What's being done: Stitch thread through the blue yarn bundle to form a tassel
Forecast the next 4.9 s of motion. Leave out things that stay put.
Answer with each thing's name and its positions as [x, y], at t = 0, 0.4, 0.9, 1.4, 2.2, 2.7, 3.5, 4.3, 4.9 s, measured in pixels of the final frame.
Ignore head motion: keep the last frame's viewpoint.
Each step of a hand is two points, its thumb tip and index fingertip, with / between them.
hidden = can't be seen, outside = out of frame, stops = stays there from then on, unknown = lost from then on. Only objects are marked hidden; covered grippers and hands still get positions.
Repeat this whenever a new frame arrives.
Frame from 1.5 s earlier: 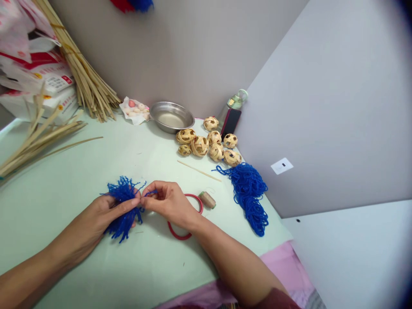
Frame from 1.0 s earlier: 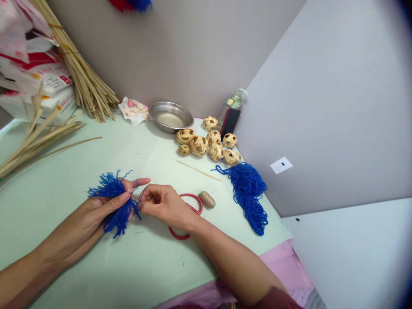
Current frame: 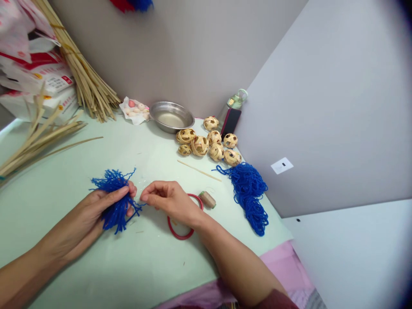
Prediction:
small blue yarn tassel: [116, 200] [119, 201] [117, 201] [122, 205] [118, 200] [118, 201] [116, 201] [123, 205] [122, 208]
left hand: [136, 188]/[135, 193] [137, 190]/[136, 196] [138, 190]/[138, 196] [147, 201]/[139, 209] [140, 189]/[137, 199] [141, 190]/[137, 198] [136, 192]/[132, 187] [141, 194]/[138, 198] [140, 199]/[136, 201]
right hand: [130, 202]/[141, 201] [136, 191]/[145, 192] [147, 193]/[149, 199] [140, 191]/[149, 189] [136, 202]/[142, 202] [133, 209]/[140, 206] [138, 218]/[142, 214] [130, 197]/[144, 197] [126, 211]/[140, 203]

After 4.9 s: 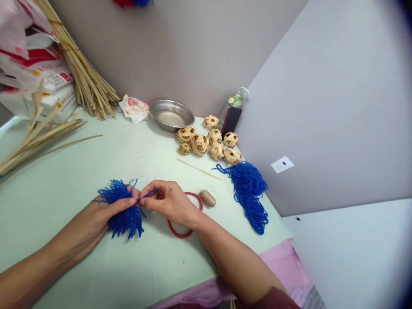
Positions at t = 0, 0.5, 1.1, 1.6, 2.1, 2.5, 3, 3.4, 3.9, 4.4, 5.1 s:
small blue yarn tassel: [122, 207] [117, 203] [115, 203] [118, 204] [124, 211] [113, 203] [116, 201] [120, 205] [121, 207] [121, 207] [114, 201]
left hand: [141, 197]/[137, 200] [137, 190]/[133, 192] [140, 191]/[134, 200] [144, 194]/[133, 206] [148, 205]/[140, 210] [136, 192]/[132, 193] [138, 190]/[134, 191] [140, 196]/[138, 195] [147, 198]/[137, 207] [146, 198]/[136, 208] [136, 186]/[137, 182]
right hand: [127, 209]/[140, 201] [125, 209]/[140, 200] [149, 194]/[131, 200] [141, 192]/[142, 193] [141, 184]/[144, 190] [125, 205]/[143, 213] [129, 194]/[145, 196] [127, 200]/[143, 195] [128, 196]/[142, 205] [124, 200]/[140, 199] [123, 210]/[141, 204]

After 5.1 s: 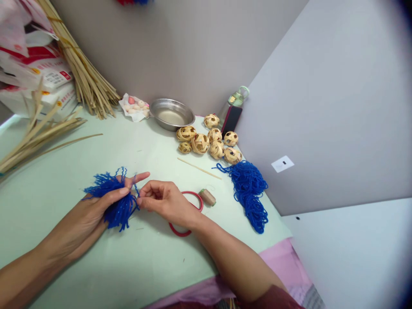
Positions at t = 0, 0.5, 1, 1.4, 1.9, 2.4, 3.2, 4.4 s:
left hand: [136, 184]/[137, 181] [143, 195]/[138, 199] [138, 193]/[135, 192] [137, 185]/[138, 185] [142, 191]/[138, 197] [141, 189]/[137, 193] [142, 192]/[137, 197] [134, 190]/[131, 187]
right hand: [123, 208]/[141, 203] [128, 199]/[141, 193] [128, 203]/[142, 198] [125, 203]/[142, 197] [134, 186]/[143, 185] [131, 192]/[143, 195] [129, 195]/[145, 193] [126, 200]/[143, 190]

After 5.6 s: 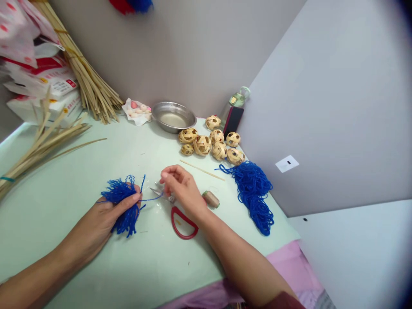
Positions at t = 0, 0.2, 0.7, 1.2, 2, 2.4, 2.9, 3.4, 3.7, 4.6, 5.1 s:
left hand: [147, 193]/[141, 198] [146, 197]/[140, 199] [147, 197]/[140, 209] [149, 201]/[141, 206] [141, 188]/[140, 185] [149, 200]/[142, 203] [142, 193]/[138, 191] [146, 195]/[142, 196] [148, 201]/[141, 204] [149, 202]/[143, 211] [146, 202]/[142, 205]
right hand: [151, 177]/[159, 179] [137, 192]/[149, 196] [137, 193]/[149, 199] [134, 199]/[145, 199] [136, 202]/[148, 202] [138, 188]/[147, 192] [137, 192]/[149, 201] [135, 196]/[146, 197] [133, 200]/[145, 199] [138, 207]/[144, 200] [139, 206]/[144, 201]

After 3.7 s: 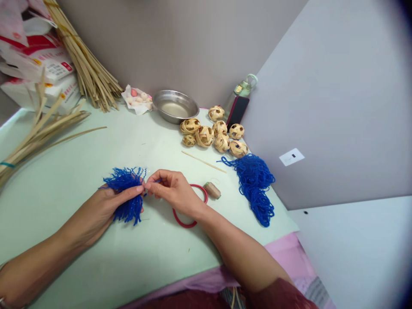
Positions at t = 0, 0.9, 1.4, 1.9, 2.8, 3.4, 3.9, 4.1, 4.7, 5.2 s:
left hand: [150, 190]/[143, 193] [151, 191]/[145, 200] [148, 191]/[144, 194] [147, 192]/[141, 196] [154, 193]/[148, 195] [140, 174]/[141, 183] [147, 186]/[138, 185] [140, 181]/[133, 177] [149, 188]/[143, 187] [148, 184]/[144, 183]
right hand: [135, 188]/[146, 189] [139, 196]/[145, 189] [141, 195]/[145, 191] [139, 197]/[145, 192] [146, 174]/[143, 182] [135, 195]/[144, 193] [138, 193]/[146, 184] [132, 204]/[145, 191] [143, 174]/[154, 181] [136, 186]/[147, 187]

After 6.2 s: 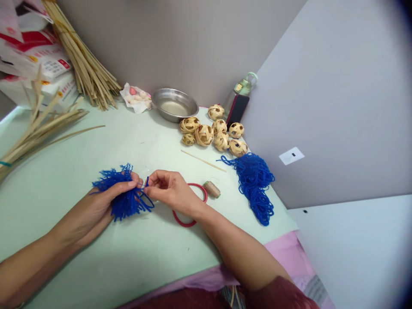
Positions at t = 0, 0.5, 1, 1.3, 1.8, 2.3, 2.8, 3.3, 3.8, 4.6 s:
left hand: [142, 179]/[138, 183] [145, 183]/[140, 179] [143, 182]/[139, 181] [146, 187]/[140, 182] [139, 177]/[137, 174] [148, 187]/[137, 189] [139, 176]/[138, 173] [148, 191]/[142, 193] [142, 178]/[137, 178] [146, 185]/[140, 185]
right hand: [135, 195]/[147, 190] [135, 192]/[143, 187] [131, 196]/[142, 190] [131, 196]/[141, 189] [134, 194]/[146, 191] [129, 191]/[145, 186] [130, 195]/[144, 191] [136, 177]/[144, 180] [130, 192]/[141, 194] [137, 179]/[150, 189]

